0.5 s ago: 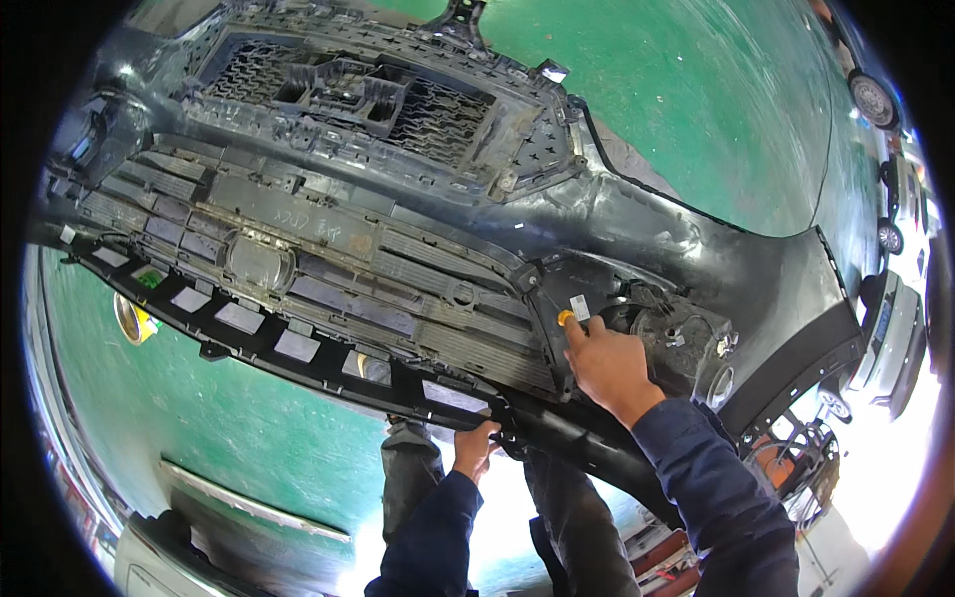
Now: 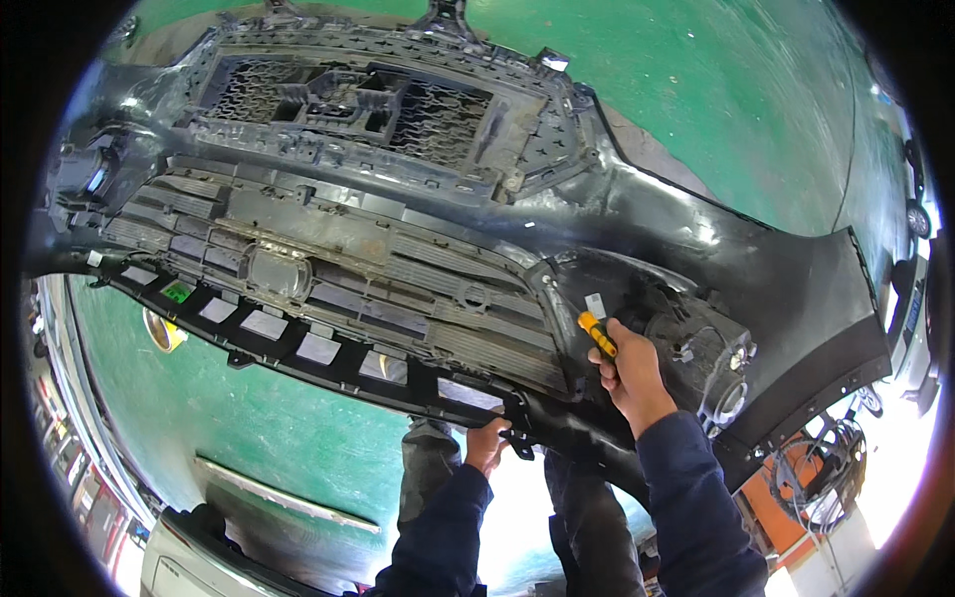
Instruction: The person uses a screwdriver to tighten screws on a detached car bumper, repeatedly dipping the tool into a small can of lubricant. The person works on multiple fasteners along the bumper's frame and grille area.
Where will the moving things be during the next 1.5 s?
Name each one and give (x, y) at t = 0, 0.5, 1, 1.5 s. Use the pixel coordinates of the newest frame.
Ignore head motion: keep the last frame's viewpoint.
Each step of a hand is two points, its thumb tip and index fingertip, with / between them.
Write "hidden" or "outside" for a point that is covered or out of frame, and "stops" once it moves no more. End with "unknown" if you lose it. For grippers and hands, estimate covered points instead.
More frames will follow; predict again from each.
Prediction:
yellow and black screwdriver: (598, 336) (561, 322) (555, 341) (568, 336)
left hand: (507, 422)/(504, 406) (503, 423)/(502, 412) (505, 431)/(506, 424) (503, 436)/(506, 430)
right hand: (600, 326)/(595, 328) (568, 346)/(572, 320) (563, 361)/(571, 334) (565, 342)/(581, 325)

